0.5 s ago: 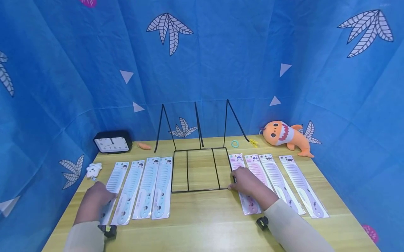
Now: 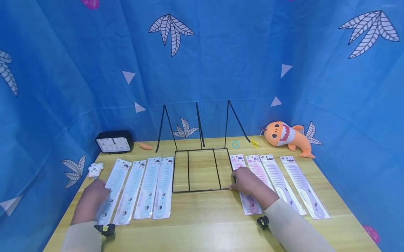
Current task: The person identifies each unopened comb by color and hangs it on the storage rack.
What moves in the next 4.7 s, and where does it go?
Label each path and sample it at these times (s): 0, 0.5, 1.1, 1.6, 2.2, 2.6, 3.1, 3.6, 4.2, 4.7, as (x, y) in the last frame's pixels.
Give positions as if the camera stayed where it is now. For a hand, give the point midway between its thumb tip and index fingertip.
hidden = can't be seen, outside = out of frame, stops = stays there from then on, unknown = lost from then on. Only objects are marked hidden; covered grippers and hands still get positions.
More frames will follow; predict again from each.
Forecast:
packaged light blue comb: hidden (106, 177) (132, 160) (154, 174) (161, 176) (163, 175) (166, 165) (170, 145) (168, 133) (168, 131)

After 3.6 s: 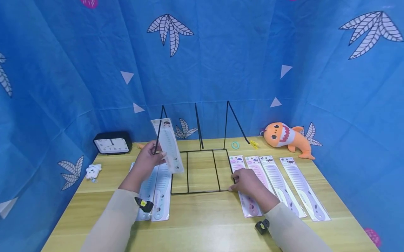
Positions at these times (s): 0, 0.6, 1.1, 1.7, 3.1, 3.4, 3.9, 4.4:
packaged light blue comb: (169, 146) (167, 134) stops
packaged light blue comb: hidden hidden hidden hidden (130, 189) (128, 190) (123, 192) (121, 176)
left hand: (167, 148) (165, 137) (163, 134) (164, 133) (127, 184) (127, 184) (119, 182) (113, 171)

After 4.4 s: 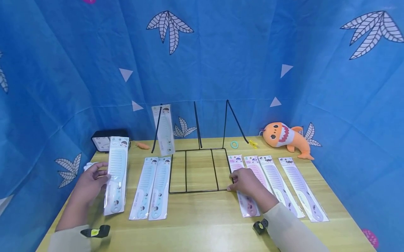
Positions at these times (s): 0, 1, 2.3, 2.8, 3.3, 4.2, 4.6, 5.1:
packaged light blue comb: (117, 175) (141, 168) (151, 173) (148, 176) (148, 178) (147, 177) (150, 163) (161, 145)
left hand: (111, 169) (136, 168) (145, 172) (144, 174) (143, 176) (141, 173) (146, 158) (154, 145)

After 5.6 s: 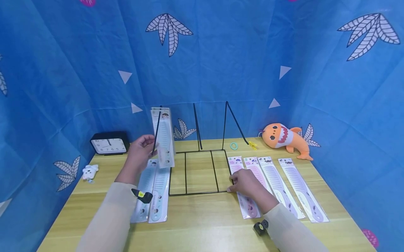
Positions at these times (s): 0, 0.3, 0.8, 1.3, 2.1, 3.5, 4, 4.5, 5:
packaged light blue comb: (145, 188) (145, 188) (145, 188) (145, 188) (145, 190) (128, 192) (129, 181) (129, 167) (131, 173)
left hand: (159, 140) (161, 138) (162, 138) (160, 139) (145, 183) (124, 183) (124, 175) (123, 168) (126, 174)

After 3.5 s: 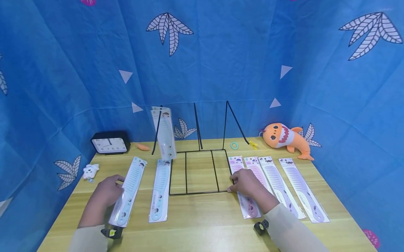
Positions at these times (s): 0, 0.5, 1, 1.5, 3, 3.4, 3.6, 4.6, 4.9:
packaged light blue comb: (129, 191) (130, 181) (129, 167) (131, 172) (146, 174) (154, 170) (159, 166) (164, 142) (165, 140)
left hand: (125, 183) (124, 175) (124, 168) (126, 173) (140, 174) (150, 173) (154, 169) (160, 147) (161, 145)

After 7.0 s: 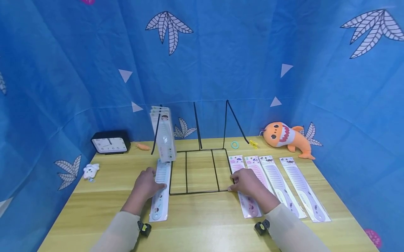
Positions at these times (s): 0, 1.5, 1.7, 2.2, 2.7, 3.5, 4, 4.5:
packaged light blue comb: (161, 191) (139, 192) (133, 191) (130, 177) (132, 170) (141, 177) (145, 179) (148, 178)
left hand: (162, 178) (137, 182) (132, 179) (126, 169) (129, 165) (133, 172) (137, 173) (139, 174)

